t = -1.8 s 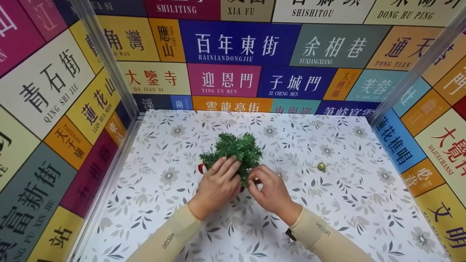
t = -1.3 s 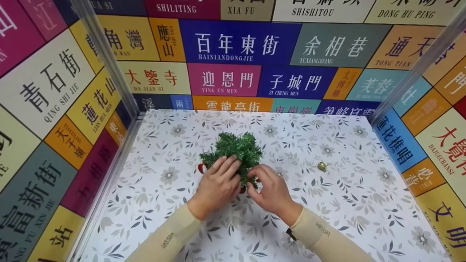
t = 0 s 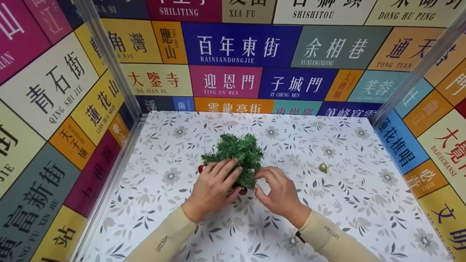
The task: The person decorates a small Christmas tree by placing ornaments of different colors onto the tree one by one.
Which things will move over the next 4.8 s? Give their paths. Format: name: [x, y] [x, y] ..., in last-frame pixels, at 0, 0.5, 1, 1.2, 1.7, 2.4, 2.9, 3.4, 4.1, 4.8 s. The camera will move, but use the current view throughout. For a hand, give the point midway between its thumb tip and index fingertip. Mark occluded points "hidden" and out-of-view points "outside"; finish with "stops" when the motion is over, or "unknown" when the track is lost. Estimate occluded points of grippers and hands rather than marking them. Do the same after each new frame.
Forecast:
right hand: [261, 177] [284, 179] [291, 187] [289, 189] [288, 188] [288, 189] [302, 181] [319, 170] [325, 162] [325, 163]

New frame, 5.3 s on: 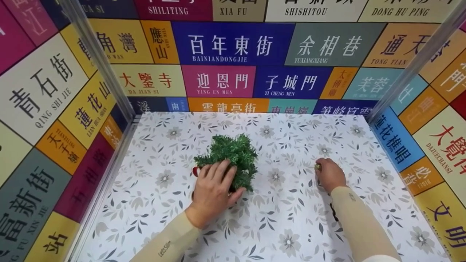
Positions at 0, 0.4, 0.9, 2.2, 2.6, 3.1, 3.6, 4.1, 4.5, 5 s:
small gold ball ornament: [317, 167] [318, 167] [319, 167] [284, 178] [278, 182] [269, 189] [261, 197] [255, 198] [252, 200] [247, 203]
left hand: [244, 173] [242, 171] [242, 172] [233, 174] [230, 174] [227, 174] [225, 174] [227, 176] [237, 190] [244, 199]
right hand: [320, 163] [321, 163] [321, 163] [287, 175] [281, 179] [273, 186] [266, 192] [260, 194] [257, 196] [253, 199]

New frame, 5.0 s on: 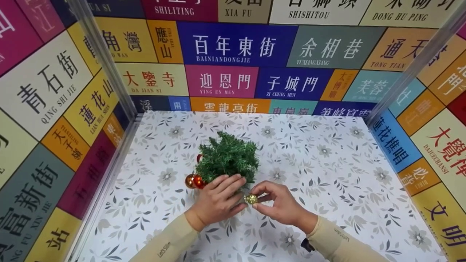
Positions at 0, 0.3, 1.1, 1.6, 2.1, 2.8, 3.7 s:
small gold ball ornament: [252, 199] [252, 198] [246, 207] [244, 207] [243, 207] [241, 201] [241, 198]
left hand: [247, 196] [247, 193] [243, 196] [243, 198] [241, 197] [236, 194] [235, 189]
right hand: [257, 196] [257, 196] [250, 202] [248, 202] [249, 198] [249, 192] [248, 187]

